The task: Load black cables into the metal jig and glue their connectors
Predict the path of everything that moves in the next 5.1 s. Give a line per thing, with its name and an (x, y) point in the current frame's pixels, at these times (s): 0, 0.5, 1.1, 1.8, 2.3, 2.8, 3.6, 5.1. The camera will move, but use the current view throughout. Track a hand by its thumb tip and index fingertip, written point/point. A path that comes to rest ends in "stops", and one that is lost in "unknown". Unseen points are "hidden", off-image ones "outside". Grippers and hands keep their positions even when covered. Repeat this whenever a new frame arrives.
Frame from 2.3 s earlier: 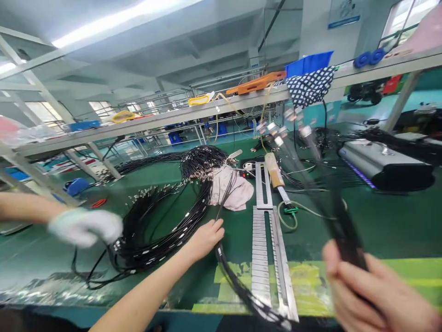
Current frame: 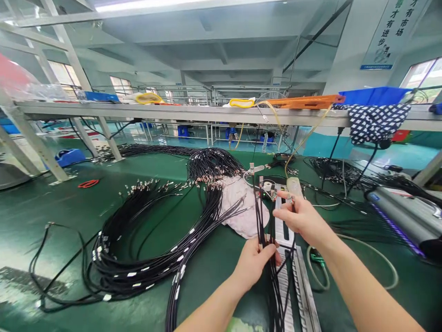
bunch of black cables with metal connectors: (271, 242) (274, 253) (286, 239) (280, 238) (327, 259) outside outside outside
bunch of black cables with metal connectors: (214, 226) (214, 226) (214, 226) (214, 226) (214, 226) (210, 198) (268, 259) (244, 208)
left hand: (278, 241)/(278, 247) (270, 234)/(271, 247) (261, 228)/(270, 233) (276, 235)/(278, 247) (273, 221)/(269, 204) (227, 194)/(220, 188) (276, 265)/(264, 272) (241, 219)/(246, 225)
right hand: (275, 206)/(274, 196) (288, 188)/(284, 192) (279, 196)/(280, 202) (275, 203)/(275, 212) unknown

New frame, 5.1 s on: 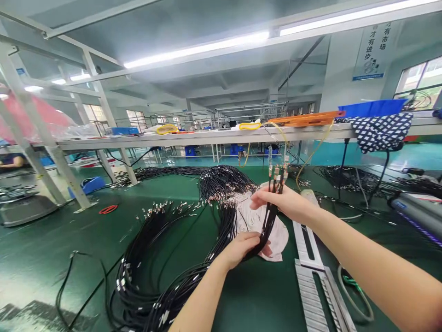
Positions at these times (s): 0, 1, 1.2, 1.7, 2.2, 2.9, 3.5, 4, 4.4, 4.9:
bunch of black cables with metal connectors: (267, 226) (349, 261) (353, 275) (338, 291) (306, 297) (301, 298) stops
left hand: (262, 238)/(267, 244) (352, 265)/(346, 266) (363, 279)/(364, 280) (367, 297)/(369, 302) (328, 311)/(326, 314) (302, 296)/(300, 297) (292, 267)/(289, 276) (293, 264)/(289, 271) (294, 266)/(291, 272) (286, 269)/(300, 277)
right hand: (256, 193)/(254, 200) (354, 232)/(338, 238) (358, 243)/(342, 244) (356, 259)/(340, 257) (320, 282)/(311, 281) (337, 293)/(319, 277) (342, 283)/(329, 272) (338, 283)/(324, 274) (337, 287)/(315, 275) (331, 287)/(309, 278)

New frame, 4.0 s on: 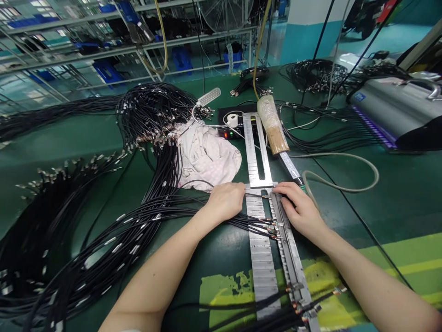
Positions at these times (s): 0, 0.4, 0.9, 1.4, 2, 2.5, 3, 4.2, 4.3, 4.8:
left hand: (242, 191)/(239, 197) (244, 191)/(242, 197) (236, 197)/(251, 199) (237, 208)/(236, 213) (244, 198)/(242, 204) (245, 198)/(244, 204) (240, 203)/(251, 202) (240, 201)/(240, 204) (240, 202)/(240, 205) (242, 206)/(239, 213)
right hand: (285, 197)/(273, 192) (283, 199)/(264, 194) (278, 199)/(259, 197) (283, 201)/(263, 194) (285, 197)/(270, 190) (284, 202)/(266, 197) (279, 204)/(259, 202) (287, 209)/(272, 207) (287, 205)/(271, 202) (286, 205)/(271, 202)

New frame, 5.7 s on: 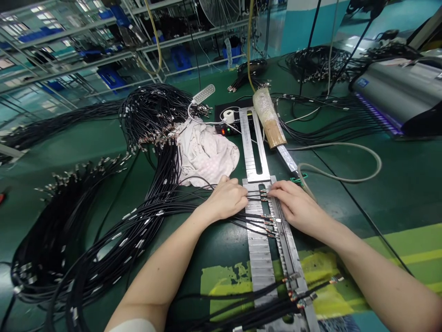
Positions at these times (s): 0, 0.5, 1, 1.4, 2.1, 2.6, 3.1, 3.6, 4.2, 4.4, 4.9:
left hand: (245, 195)/(238, 205) (239, 199)/(246, 201) (241, 208)/(243, 207) (239, 203)/(241, 205) (239, 203)/(238, 208) (240, 206)/(249, 206) (242, 212)/(241, 214) (243, 207)/(242, 211) (244, 209)/(247, 210) (240, 213)/(247, 211) (244, 224)/(242, 223)
right hand: (280, 199)/(266, 197) (278, 203)/(257, 200) (273, 200)/(257, 202) (279, 197)/(261, 193) (281, 199)/(266, 197) (277, 206)/(259, 203) (278, 203)/(259, 201) (282, 199)/(263, 197) (279, 209)/(261, 209) (274, 211)/(263, 210) (277, 203)/(260, 203)

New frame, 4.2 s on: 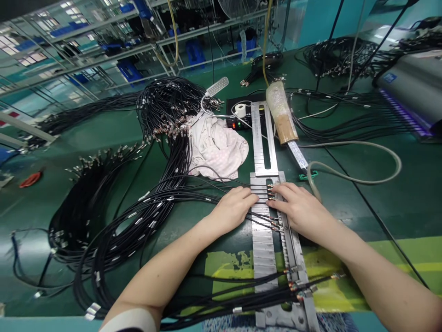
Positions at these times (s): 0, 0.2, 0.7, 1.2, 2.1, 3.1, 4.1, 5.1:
left hand: (250, 201)/(253, 203) (246, 205)/(253, 204) (249, 215)/(248, 215) (248, 203)/(246, 206) (246, 205)/(253, 207) (251, 211)/(247, 212) (249, 213)/(249, 217) (245, 221)/(241, 222)
right hand: (285, 205)/(267, 203) (280, 206)/(269, 204) (284, 199)/(266, 197) (287, 200)/(269, 198) (291, 210)/(267, 207) (287, 210)/(270, 205) (296, 217)/(272, 214) (294, 215)/(273, 212)

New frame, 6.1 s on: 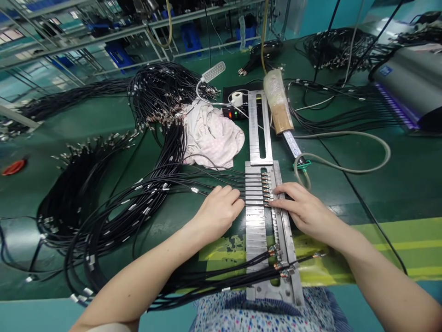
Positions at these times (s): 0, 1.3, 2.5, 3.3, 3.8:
single black cable with metal connector: hidden (248, 264) (246, 209) (250, 210) (250, 212)
left hand: (234, 201)/(233, 210) (240, 263)/(237, 268) (234, 209)/(246, 209) (237, 212)/(249, 212) (243, 219)/(255, 212)
right hand: (288, 203)/(270, 204) (287, 206)/(265, 203) (286, 211)/(267, 209) (282, 208)/(276, 214) (280, 213)/(265, 210)

